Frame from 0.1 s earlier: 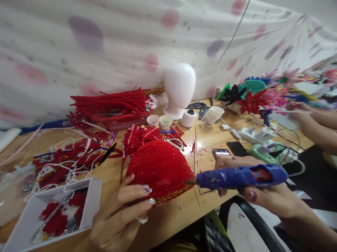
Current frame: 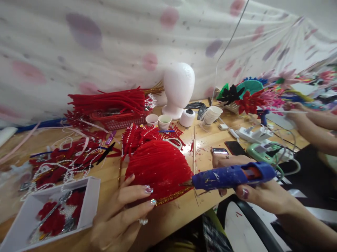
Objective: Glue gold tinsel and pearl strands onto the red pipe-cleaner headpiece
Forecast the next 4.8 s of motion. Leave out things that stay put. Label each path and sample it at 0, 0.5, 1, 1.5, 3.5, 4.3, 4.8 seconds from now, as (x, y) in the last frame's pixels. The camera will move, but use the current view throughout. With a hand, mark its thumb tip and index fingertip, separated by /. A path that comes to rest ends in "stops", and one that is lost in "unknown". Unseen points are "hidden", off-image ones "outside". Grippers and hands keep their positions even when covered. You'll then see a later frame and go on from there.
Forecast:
white pearl strand: (143, 222) (147, 226) (145, 228) (149, 228) (149, 227) stops
blue hot glue gun: (237, 177) (235, 184) (239, 183) (230, 193) (250, 182) (227, 193) (242, 185)
left hand: (139, 205)/(151, 205) (144, 208)/(154, 212) (137, 211)/(151, 212) (142, 209)/(157, 212) (168, 202)/(168, 191) (145, 202)/(158, 207) (144, 201)/(157, 208)

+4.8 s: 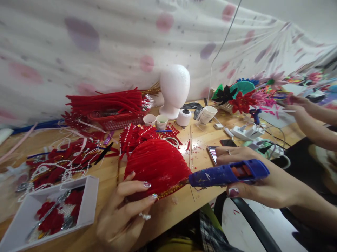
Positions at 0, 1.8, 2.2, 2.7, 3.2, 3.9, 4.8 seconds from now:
red pipe-cleaner headpiece: (157, 168) (147, 164) (152, 163) (156, 159) (155, 159) stops
white pearl strand: (145, 216) (142, 203) (145, 203) (149, 199) (171, 194) (163, 167) (164, 168)
blue hot glue gun: (227, 174) (208, 148) (206, 152) stops
left hand: (142, 195)/(154, 201) (128, 191)/(128, 195) (132, 189)/(132, 191) (139, 185)/(145, 186) (144, 187)/(147, 193) (135, 182)/(137, 185) (133, 185)/(135, 187)
right hand: (219, 190)/(241, 190) (200, 149)/(196, 146) (201, 151)/(203, 150) (140, 244)/(132, 213) (186, 196)/(190, 204) (185, 146)/(194, 159) (183, 150)/(192, 162)

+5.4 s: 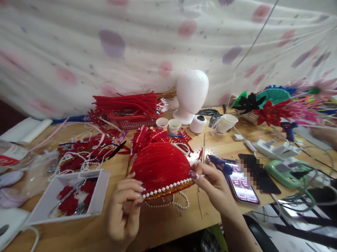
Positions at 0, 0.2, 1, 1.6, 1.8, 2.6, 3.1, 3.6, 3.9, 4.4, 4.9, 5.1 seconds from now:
white pearl strand: (168, 187) (168, 194) (164, 190) (162, 195) (162, 196) (163, 199) (163, 197) (164, 198) (165, 197) (163, 195) (162, 192) (162, 190)
left hand: (136, 196)/(139, 200) (135, 200)/(139, 202) (144, 198)/(139, 186) (156, 200)/(157, 191) (158, 196)/(159, 185) (157, 198)/(168, 196) (158, 197)/(161, 198) (159, 199)/(163, 197) (158, 198)/(157, 200) (157, 194)/(152, 197) (158, 192)/(153, 193) (155, 193)/(149, 195)
right hand: (190, 170)/(202, 186) (192, 177)/(202, 193) (184, 191)/(190, 188) (174, 203)/(177, 188) (168, 198)/(172, 188) (171, 201)/(172, 195) (170, 200)/(176, 194) (173, 202)/(178, 195) (175, 200)/(182, 194) (176, 200)/(178, 192) (176, 197)/(179, 191) (176, 193)/(180, 189)

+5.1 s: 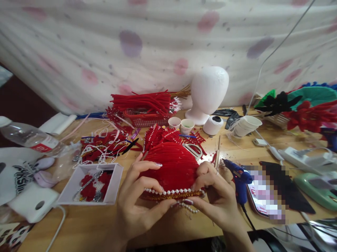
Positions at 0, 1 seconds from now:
white pearl strand: (174, 192) (173, 177)
left hand: (167, 193)/(161, 194) (84, 213)/(82, 217)
right hand: (189, 197)/(193, 193) (194, 180)/(196, 170)

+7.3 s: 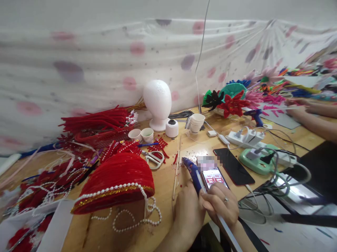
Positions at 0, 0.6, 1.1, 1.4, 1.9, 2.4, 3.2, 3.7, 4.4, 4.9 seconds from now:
red pipe-cleaner headpiece: (117, 183) (117, 183) (117, 183) (117, 183) (100, 190) (119, 210) (123, 213) (121, 220) (125, 217) (125, 219)
white pearl strand: (129, 185) (129, 185) (129, 185) (129, 185) (94, 213) (99, 208) (92, 197) (97, 195) (97, 197) (98, 197)
blue hot glue gun: (194, 175) (193, 169) (200, 183) (180, 175) (158, 196) (170, 210) (168, 214) (172, 228) (173, 220) (171, 217)
long translucent glue stick: (227, 231) (245, 209) (241, 209) (221, 187) (202, 219) (207, 249) (222, 248) outside outside outside
left hand: (201, 192)/(199, 189) (195, 195)/(194, 182) unknown
right hand: (206, 202)/(201, 200) (188, 169)/(192, 169) (185, 182)/(186, 182) (169, 173)/(167, 165) (148, 198)/(141, 199) (156, 216)/(147, 220) (153, 218)/(147, 223) (145, 236)/(159, 231) (152, 220)/(164, 230) (149, 216)/(167, 231)

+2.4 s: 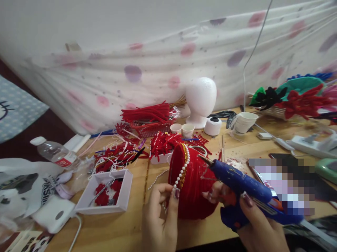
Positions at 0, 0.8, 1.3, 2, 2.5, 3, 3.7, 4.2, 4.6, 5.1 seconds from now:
red pipe-cleaner headpiece: (192, 182) (200, 183) (206, 186) (202, 187) (204, 189) (206, 188) (202, 187) (202, 186) (203, 182) (205, 182)
white pearl strand: (180, 174) (185, 160) (186, 160) (187, 161) (188, 162) (191, 161) (190, 163) (182, 165) (188, 160) (191, 158)
blue hot glue gun: (247, 193) (247, 195) (262, 205) (257, 201) (255, 198) (254, 206) (240, 186) (235, 184) (240, 179) (254, 190)
long translucent glue stick: (320, 235) outside outside outside outside outside outside outside outside outside
left hand: (173, 188)/(172, 192) (165, 157)/(161, 158) (165, 155)/(162, 157) (167, 156)/(165, 157) (168, 156)/(165, 158) (170, 156)/(167, 158) (170, 162)/(170, 164) (165, 175)/(162, 175) (170, 167)/(168, 169) (170, 162)/(168, 165)
right hand: (236, 193)/(214, 200) (237, 192)/(217, 201) (238, 202)/(238, 209) (235, 195)/(242, 211) (229, 191)/(247, 212) (228, 200)/(247, 220) (223, 182)/(229, 198) (218, 179)/(234, 198) (222, 174)/(233, 191) (230, 184)/(253, 206)

